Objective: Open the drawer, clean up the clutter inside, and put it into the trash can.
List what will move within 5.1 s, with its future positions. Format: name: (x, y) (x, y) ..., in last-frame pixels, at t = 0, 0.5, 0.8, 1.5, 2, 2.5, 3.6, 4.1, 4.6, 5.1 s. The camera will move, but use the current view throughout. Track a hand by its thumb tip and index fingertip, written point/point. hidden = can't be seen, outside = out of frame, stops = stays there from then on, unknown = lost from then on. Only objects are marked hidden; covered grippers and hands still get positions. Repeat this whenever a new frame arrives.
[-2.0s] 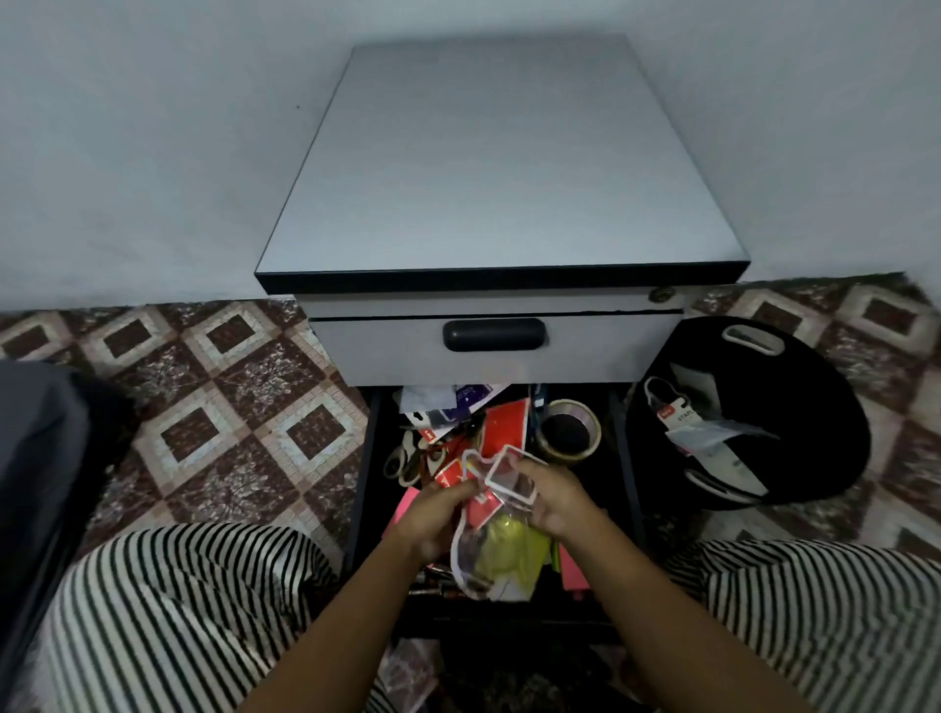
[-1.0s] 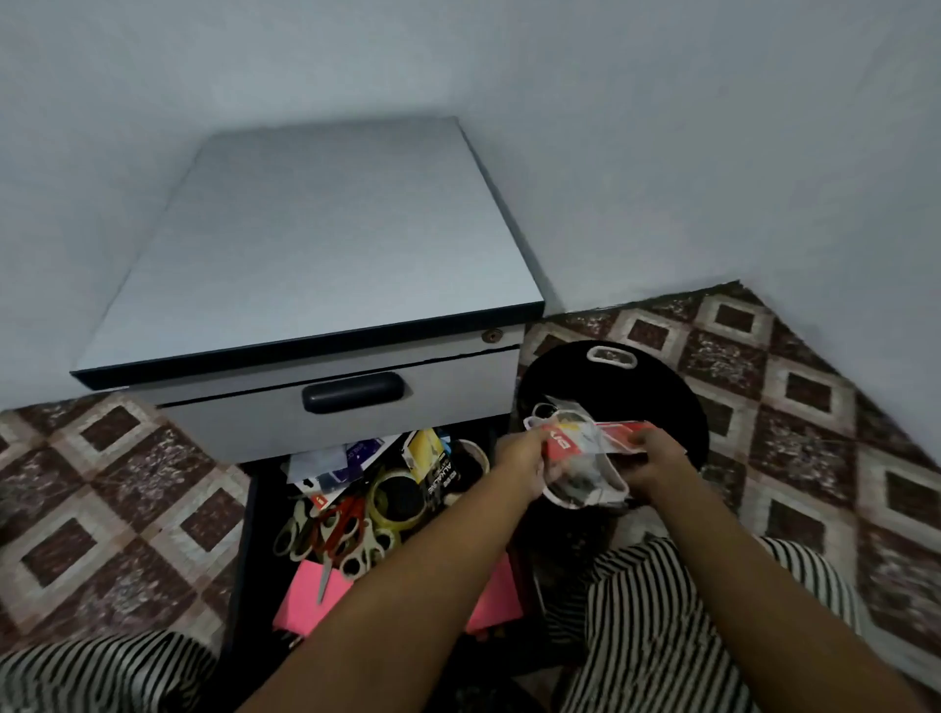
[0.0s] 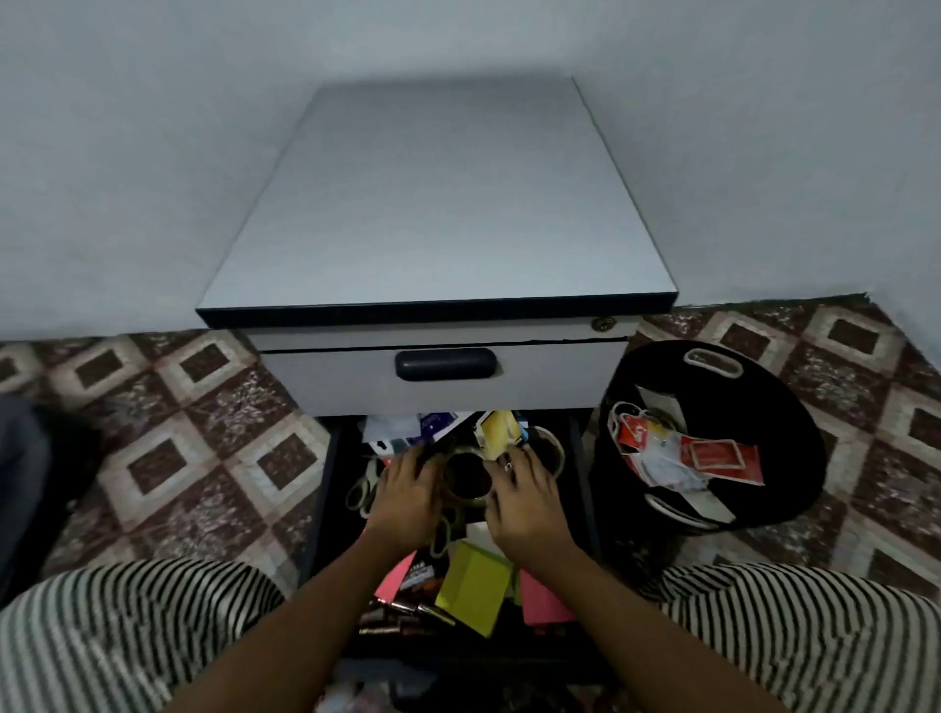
bunch of paper scraps and battery card: (441, 429) (447, 433) (442, 440) (448, 455) (453, 448) (450, 455) (450, 461) (466, 512) (480, 528) (484, 509)
left hand: (439, 492)/(434, 474) (429, 469)/(417, 425) (428, 477)/(416, 436) (411, 477)/(397, 445) (454, 450)/(447, 409) (460, 468)/(458, 424) (437, 455)/(444, 416) (446, 556)/(459, 544) (473, 596)/(485, 572) (478, 577)/(491, 566)
right hand: (492, 496)/(490, 467) (446, 458)/(440, 414) (433, 467)/(429, 416) (451, 488)/(453, 436) (485, 459)/(497, 417) (482, 465)/(494, 424) (502, 433)/(512, 430) (514, 491)/(520, 503) (515, 504)/(500, 520) (519, 496)/(506, 490)

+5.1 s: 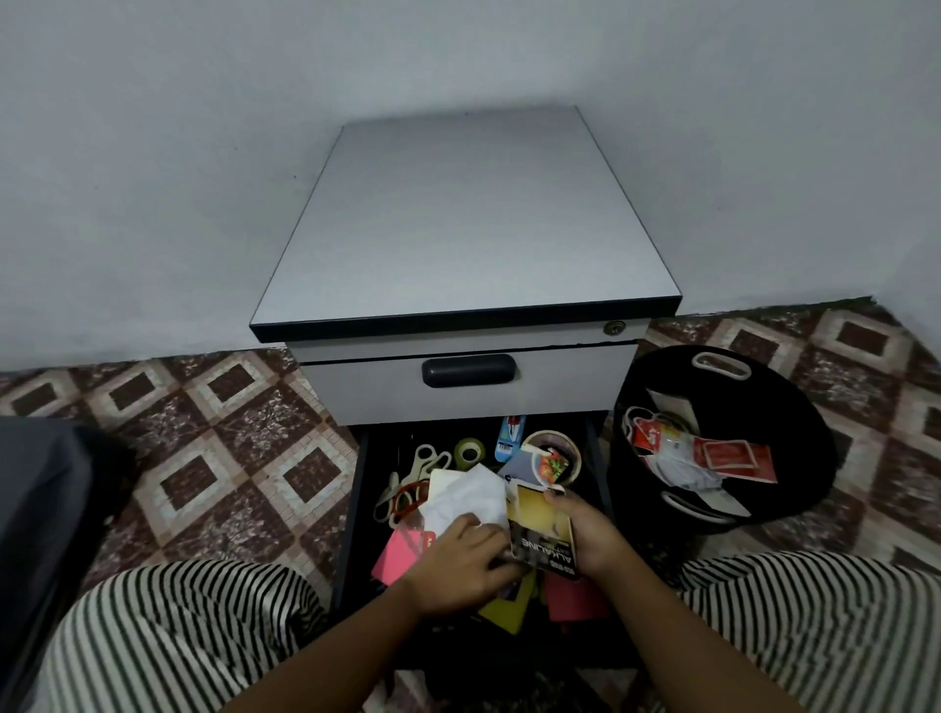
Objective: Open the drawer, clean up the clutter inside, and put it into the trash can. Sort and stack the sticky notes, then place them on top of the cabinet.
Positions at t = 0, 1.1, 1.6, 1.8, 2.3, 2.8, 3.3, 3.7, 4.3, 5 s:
bunch of paper scraps and battery card: (507, 512) (711, 450) (697, 445) stops
small blue box: (510, 437) (510, 437) (510, 437) (510, 437) (505, 428) (482, 476) (594, 491) (721, 426) (710, 464) (710, 464)
yellow sticky note pad: (507, 607) (507, 607) (507, 607) (507, 607) (507, 607) (507, 607) (507, 607) (507, 607) (507, 607) (499, 585)
left hand: (506, 572)/(519, 561) (644, 457)/(660, 428) (496, 488)/(493, 470) (467, 487)/(455, 475) (433, 501)/(437, 472) (465, 492)/(459, 447) (569, 504)/(570, 471) (693, 440)/(711, 395) (488, 513)/(492, 511) (442, 608)/(439, 600)
right hand: (542, 496)/(529, 491) (778, 454)/(774, 467) (556, 467)/(553, 453) (509, 464)/(508, 442) (492, 451)/(494, 434) (499, 516)/(490, 500) (620, 519)/(606, 486) (750, 468)/(749, 425) (549, 521)/(540, 500) (515, 593)/(525, 544)

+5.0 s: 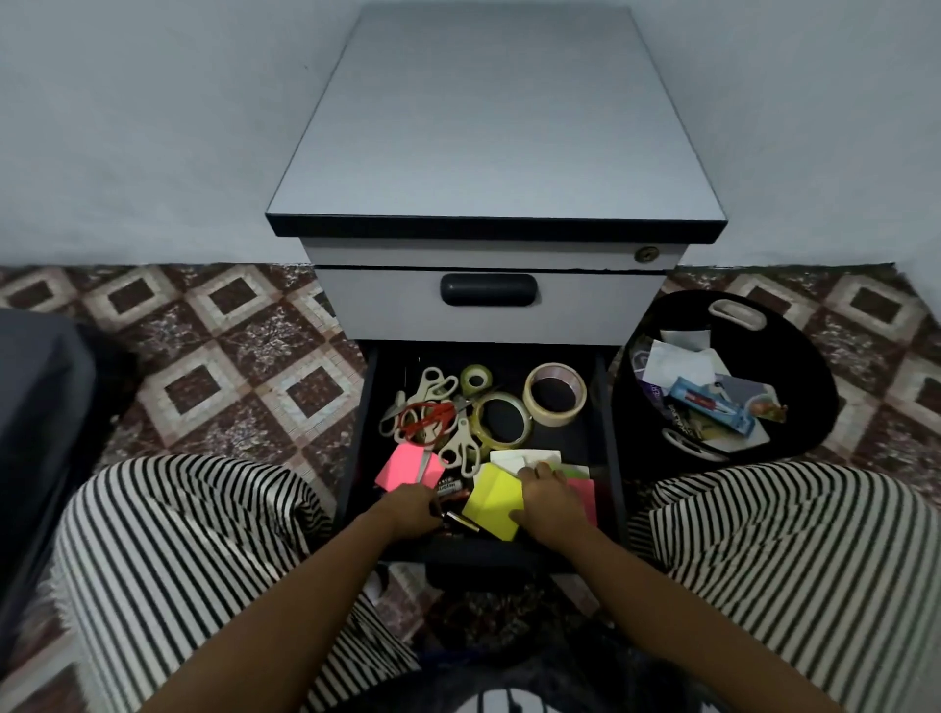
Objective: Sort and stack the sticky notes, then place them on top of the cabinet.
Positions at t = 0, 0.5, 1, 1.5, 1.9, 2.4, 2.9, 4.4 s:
yellow sticky note pad: (496, 501) (491, 470) (493, 462) (485, 302) (482, 126) (427, 169) (402, 166) (408, 180)
green sticky note pad: hidden hidden (456, 464) (426, 283) (374, 140) (350, 175) (337, 179) (313, 180)
pink sticky note pad: (582, 498) (582, 498) (582, 498) (582, 498) (582, 498) (582, 498) (582, 498) (565, 507)
left hand: (441, 516)/(438, 510) (472, 472)/(472, 473) (452, 464)/(459, 460) (404, 294)/(416, 293) (340, 125)/(342, 132) (327, 168)/(309, 176) (312, 173)/(302, 176) (505, 487)/(507, 484)
right hand: (510, 508)/(523, 466) (513, 469)/(516, 468) (514, 466)/(515, 466) (520, 316)/(523, 307) (511, 138)/(520, 137) (476, 167)/(477, 178) (465, 175)/(457, 183) (556, 498)/(556, 474)

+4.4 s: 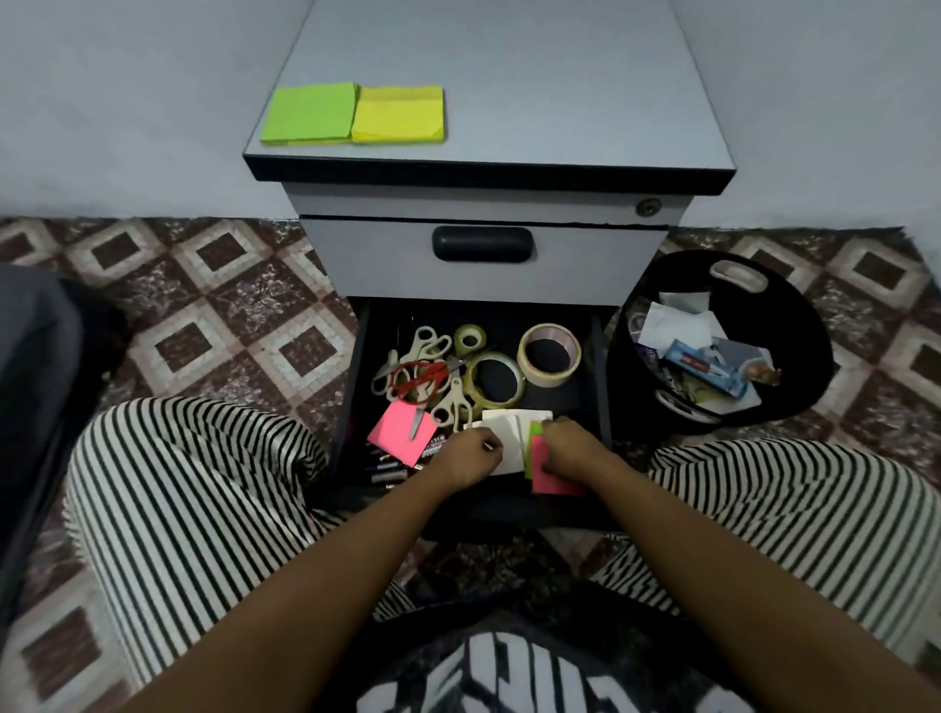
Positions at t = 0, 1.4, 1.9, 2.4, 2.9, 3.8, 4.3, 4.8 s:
green sticky note pad: (537, 435) (456, 324) (355, 27) (290, 53) (310, 103) stops
pink sticky note pad: (556, 466) (503, 324) (434, 15) (402, 59) (390, 101) (400, 102) stops
left hand: (497, 446)/(499, 443) (446, 319)/(457, 309) (349, 40)/(360, 12) (256, 46)/(242, 37) (261, 98)/(247, 92) (362, 78)/(360, 79) (469, 374)/(470, 380) (463, 443)/(468, 447)
right hand: (547, 457)/(548, 434) (532, 319)/(519, 304) (486, 34)/(492, 1) (434, 52)/(436, 49) (436, 91)/(439, 91) (450, 89)/(456, 81) (509, 356)/(512, 356) (511, 441)/(520, 448)

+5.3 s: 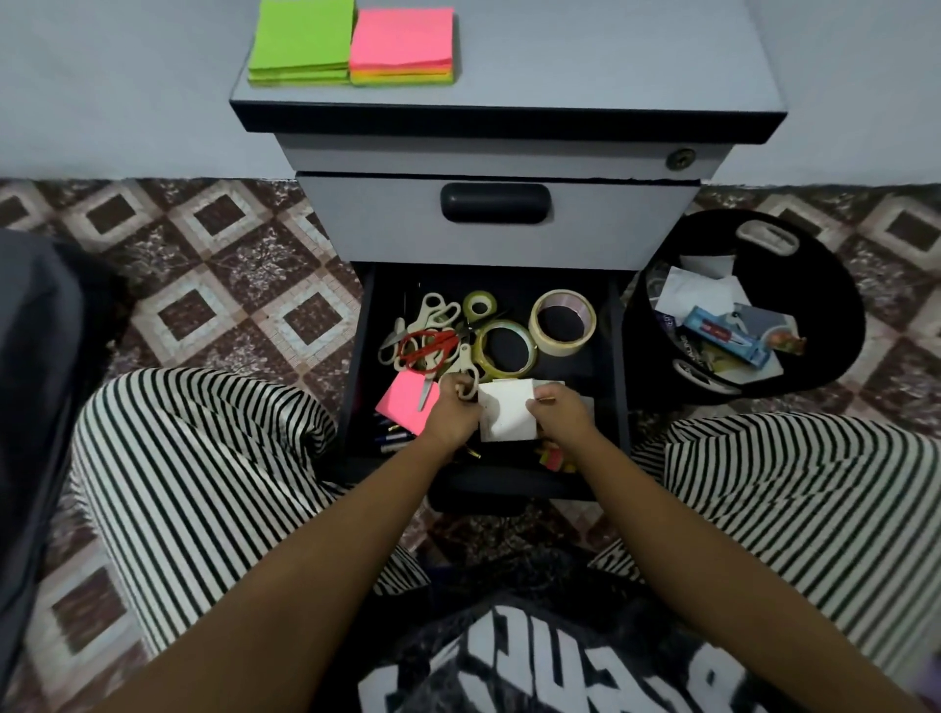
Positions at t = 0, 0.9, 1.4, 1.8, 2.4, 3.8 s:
white note pad: (507, 410) (486, 397) (479, 383) (465, 354) (381, 97) (309, 30)
orange sticky note pad with white backing: (585, 410) (569, 440) (572, 446) (558, 420) (531, 123) (403, 30)
left hand: (475, 411)/(472, 387) (467, 394)/(466, 392) (462, 381)/(459, 380) (444, 355)/(443, 354) (340, 113)/(345, 100) (254, 35)/(243, 39)
right hand: (530, 401)/(528, 399) (559, 402)/(544, 395) (566, 414)/(551, 412) (558, 399)/(551, 396) (576, 126)/(579, 106) (475, 45)/(474, 37)

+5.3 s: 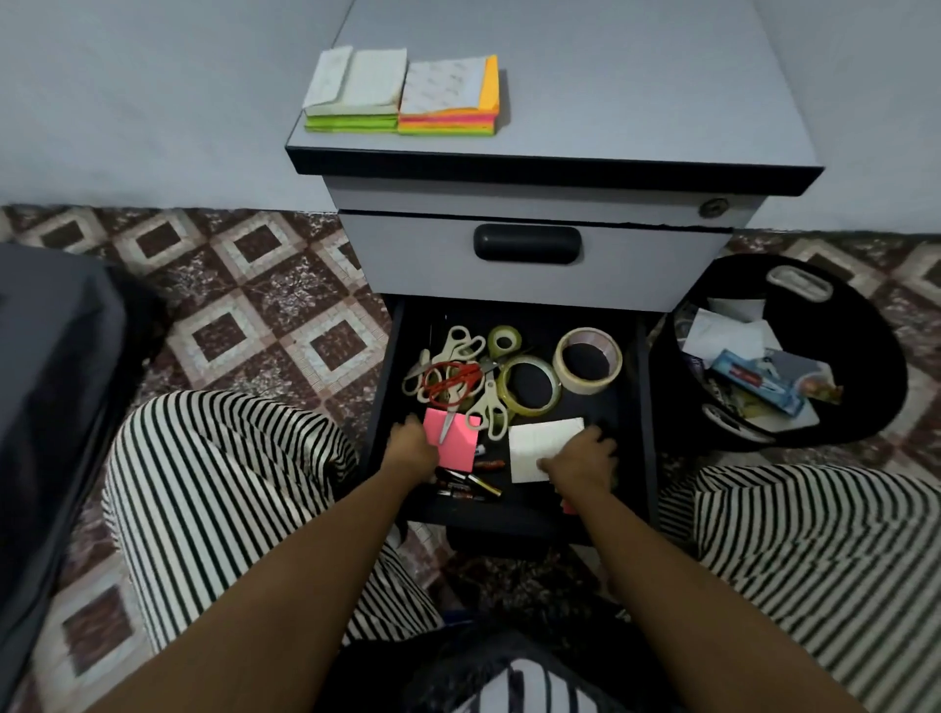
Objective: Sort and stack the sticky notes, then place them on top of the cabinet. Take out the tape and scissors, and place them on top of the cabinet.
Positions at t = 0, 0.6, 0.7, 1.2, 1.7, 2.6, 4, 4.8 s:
pink sticky note pad: (450, 440) (477, 453) (475, 454) (455, 366) (457, 144) (350, 26) (382, 74) (362, 74)
white lined note pad: (545, 448) (543, 441) (544, 438) (550, 367) (583, 138) (475, 61) (469, 84) (465, 84)
left hand: (426, 447)/(411, 422) (456, 447)/(455, 445) (454, 447)/(455, 444) (443, 346)/(450, 333) (411, 119)/(408, 94) (313, 35)/(310, 24) (320, 22)/outside (457, 390)/(454, 399)
right hand: (541, 463)/(593, 436) (563, 440)/(567, 426) (560, 434)/(564, 418) (575, 354)/(562, 340) (636, 118)/(633, 83) (503, 35)/(513, 26) (529, 47)/(538, 32) (513, 397)/(513, 401)

